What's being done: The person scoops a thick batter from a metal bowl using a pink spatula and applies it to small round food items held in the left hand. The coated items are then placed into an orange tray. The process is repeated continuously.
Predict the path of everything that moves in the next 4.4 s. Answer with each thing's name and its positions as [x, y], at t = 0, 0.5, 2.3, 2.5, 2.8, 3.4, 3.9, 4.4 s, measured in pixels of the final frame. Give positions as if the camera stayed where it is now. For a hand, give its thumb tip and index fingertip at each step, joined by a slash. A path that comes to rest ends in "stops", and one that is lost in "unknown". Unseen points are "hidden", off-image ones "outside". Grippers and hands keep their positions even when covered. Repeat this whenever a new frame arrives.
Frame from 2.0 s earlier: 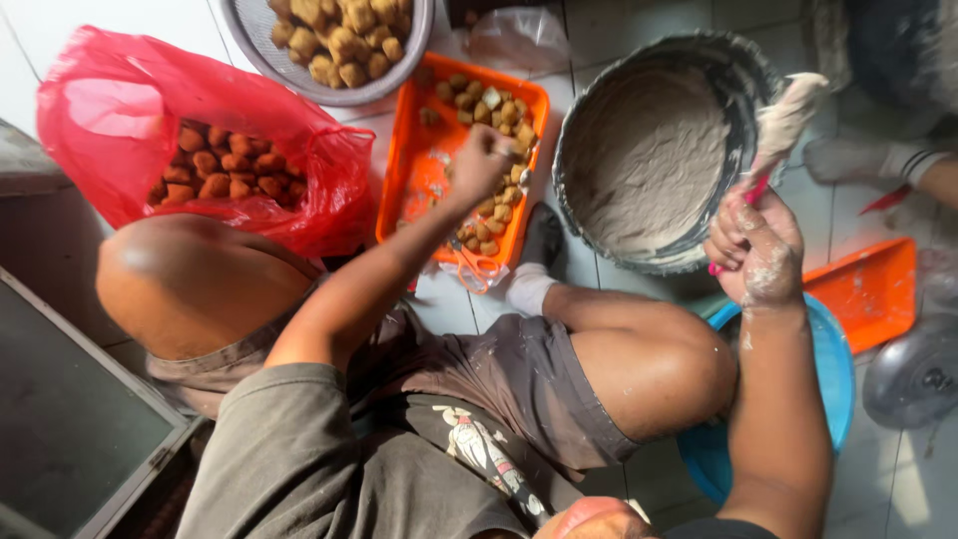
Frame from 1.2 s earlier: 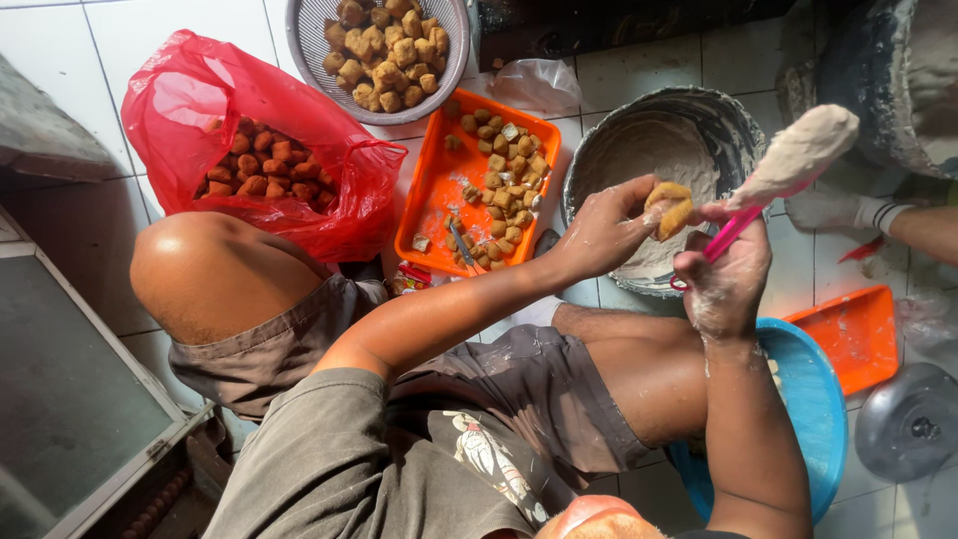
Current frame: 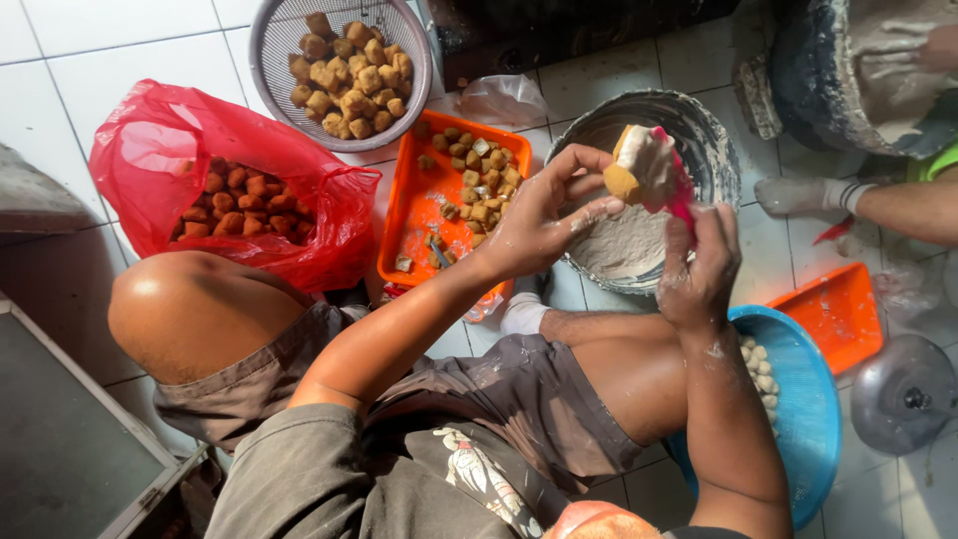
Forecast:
pink spatula: [678, 199] [652, 219] [599, 275] [586, 279] [592, 269] [713, 199] [693, 198] [681, 214]
fried tofu puff: [624, 168] [570, 150] hidden hidden hidden hidden hidden hidden
fried tofu puff: hidden hidden hidden hidden hidden [651, 238] [625, 242] [617, 175]
left hand: [616, 206]/[616, 160] [576, 176]/[576, 137] [420, 197]/[425, 174] [423, 193]/[424, 185] [437, 199]/[435, 190] [640, 250]/[629, 230] [625, 237]/[623, 221] [609, 169]/[610, 166]
right hand: [673, 213]/[678, 209] [648, 230]/[646, 226] [616, 284]/[616, 286] [602, 289]/[596, 281] [610, 284]/[597, 277] [665, 234]/[686, 230] [659, 234]/[662, 233] [698, 230]/[653, 237]

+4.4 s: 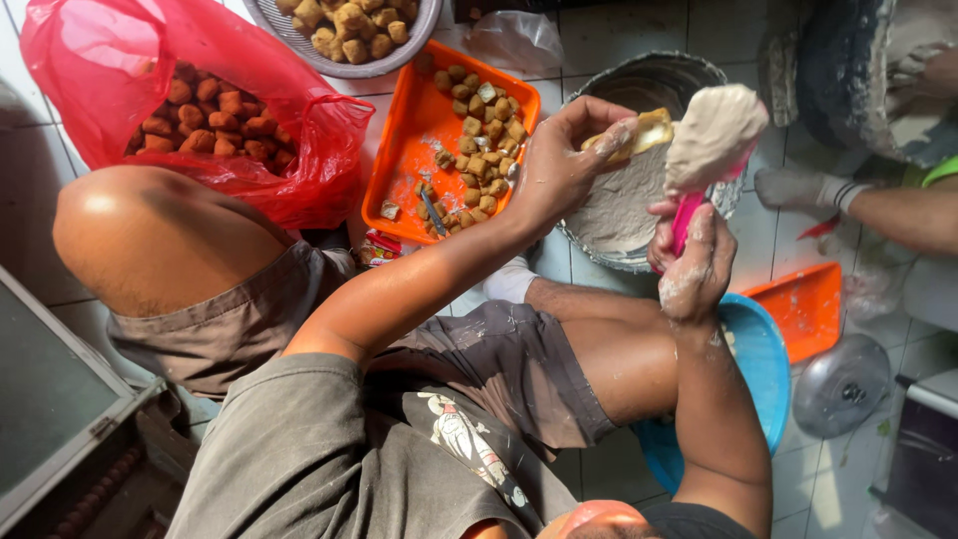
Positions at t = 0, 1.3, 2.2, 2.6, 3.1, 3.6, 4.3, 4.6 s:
pink spatula: [696, 187] [693, 182] [704, 170] [808, 242] [598, 228] [600, 223] [725, 167] [693, 154]
fried tofu puff: [636, 135] [626, 114] hidden hidden hidden hidden hidden hidden
fried tofu puff: hidden hidden hidden hidden hidden hidden [558, 108] [610, 174]
left hand: [629, 127]/[630, 124] [624, 155]/[653, 43] outside [419, 121]/[419, 92] [439, 172]/[437, 154] [475, 110]/[447, 89] [565, 114]/[573, 100] [598, 184]/[615, 147]
right hand: [711, 207]/[661, 208] [684, 209]/[706, 201] [707, 195]/[672, 192] [803, 250]/[766, 247] [609, 242]/[607, 236] [611, 242]/[600, 241] [676, 218]/[682, 204] [624, 193]/[636, 174]

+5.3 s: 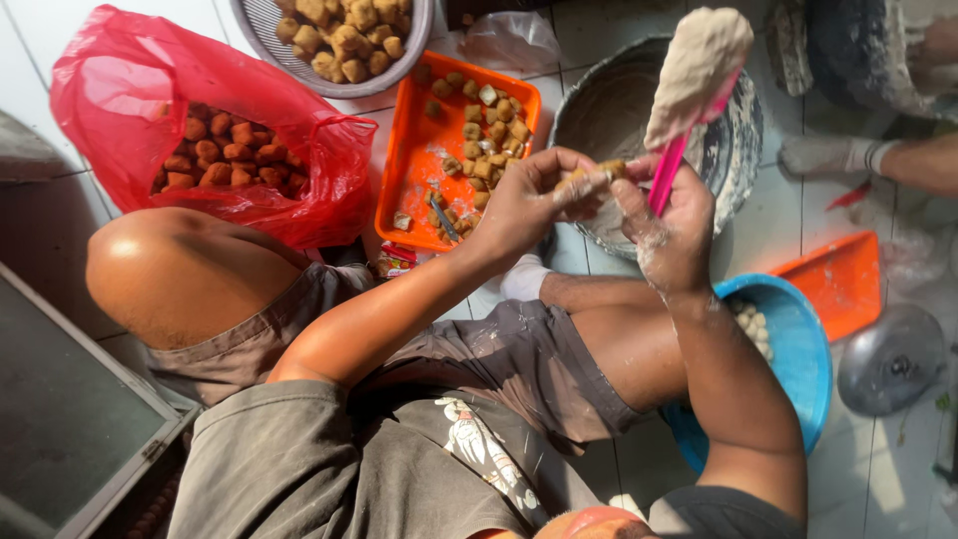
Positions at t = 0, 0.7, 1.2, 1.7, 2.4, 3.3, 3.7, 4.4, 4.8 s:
pink spatula: [681, 132] [677, 157] [666, 164] [597, 171] [680, 141] [588, 199] [609, 211] [787, 142] [731, 165]
fried tofu puff: [596, 175] [604, 142] [562, 95] [560, 111] hidden hidden hidden hidden hidden
fried tofu puff: hidden hidden hidden hidden hidden hidden hidden [579, 126] [664, 181]
left hand: [591, 178]/[598, 172] [572, 155]/[604, 99] [562, 128]/[547, 83] [554, 146]/[549, 95] outside [439, 179]/[432, 163] [456, 149]/[462, 112] [580, 124]/[587, 115] [645, 189]/[654, 162]
right hand: [627, 192]/[634, 177] [671, 183]/[683, 168] [654, 189]/[662, 182] [609, 196]/[579, 195] [686, 171]/[641, 173] [598, 211]/[597, 206] [617, 225]/[610, 223] [744, 185]/[747, 181] [660, 197]/[682, 184]

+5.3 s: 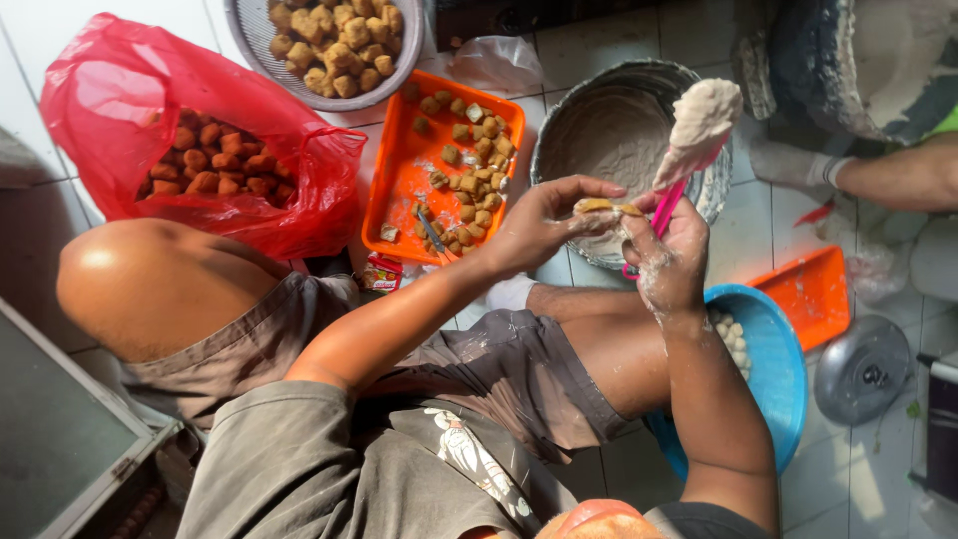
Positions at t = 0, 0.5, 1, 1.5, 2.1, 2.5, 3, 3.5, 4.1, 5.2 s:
pink spatula: [678, 180] [641, 194] [647, 184] [670, 197] [671, 183] [689, 183] [711, 195] [569, 206] [616, 219] [705, 167]
fried tofu puff: [605, 210] [573, 135] [608, 157] [596, 157] [460, 141] hidden hidden hidden hidden hidden
left hand: [602, 218]/[616, 196] [578, 131]/[572, 124] [617, 187]/[613, 108] [602, 181]/[612, 126] [476, 132]/[483, 141] outside [424, 223]/[419, 199] [425, 208]/[426, 196] [455, 164]/[452, 136] [634, 197]/[639, 174]
right hand: [627, 215]/[637, 207] [657, 210]/[614, 225] [654, 206]/[631, 199] [662, 218]/[686, 213] [667, 205]/[649, 191] [683, 205]/[661, 205] [700, 215]/[691, 214] [575, 219]/[571, 216] [619, 232]/[610, 230] [646, 212]/[669, 200]

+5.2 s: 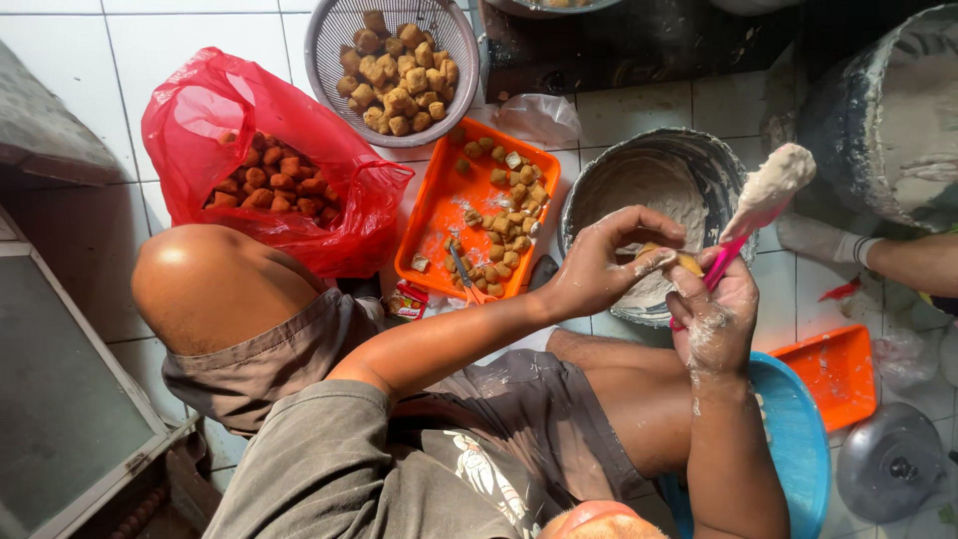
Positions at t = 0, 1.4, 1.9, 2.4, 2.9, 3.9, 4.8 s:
pink spatula: [741, 235] [713, 255] [668, 258] [657, 243] [688, 254] [596, 304] [771, 222]
fried tofu puff: [669, 259] [666, 208] [608, 169] [574, 172] hidden hidden hidden
left hand: [671, 257]/[677, 236] [653, 241]/[658, 165] [604, 179]/[609, 144] [582, 195]/[580, 174] [512, 25]/[513, 14] [445, 238]/[436, 220] [561, 195]/[563, 213]
right hand: [680, 271]/[703, 262] [704, 275]/[721, 271] [670, 279]/[678, 270] [664, 274]/[635, 272] [697, 278]/[662, 272] [608, 310]/[604, 305] [752, 240]/[748, 259]

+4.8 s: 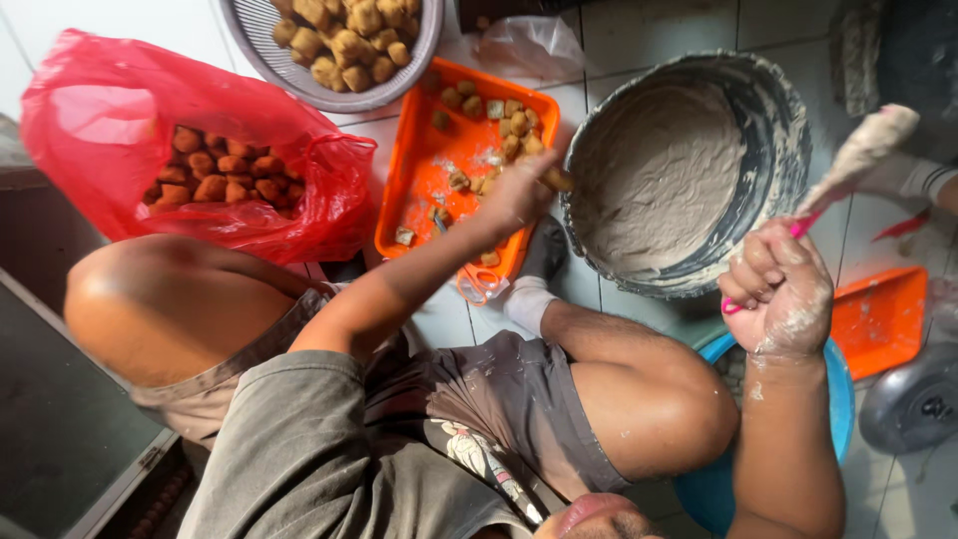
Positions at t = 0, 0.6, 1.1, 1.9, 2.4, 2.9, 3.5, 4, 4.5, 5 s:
pink spatula: [816, 207] [726, 225] [723, 229] [725, 230] [673, 248] [687, 240] [658, 256] [685, 254] [813, 255] [634, 233]
fried tofu puff: [555, 178] [634, 250] [622, 234] [629, 261] [598, 168] [618, 214] [546, 161] [458, 128] hidden hidden
left hand: [555, 153]/[560, 172] [623, 297]/[615, 249] [616, 242]/[620, 213] [598, 247]/[619, 214] [595, 174]/[594, 167] [614, 262]/[637, 160] [561, 204]/[567, 137] [484, 124]/[463, 107] [428, 78]/[429, 64] [425, 211]/[428, 195]
right hand: [786, 230]/[778, 253] [644, 258]/[661, 242] [637, 254]/[654, 238] [650, 277]/[668, 260] [694, 265]/[629, 273] [681, 266]/[672, 251] [659, 280]/[682, 269] [684, 276]/[676, 261] [795, 270]/[749, 263] [639, 255]/[639, 241]

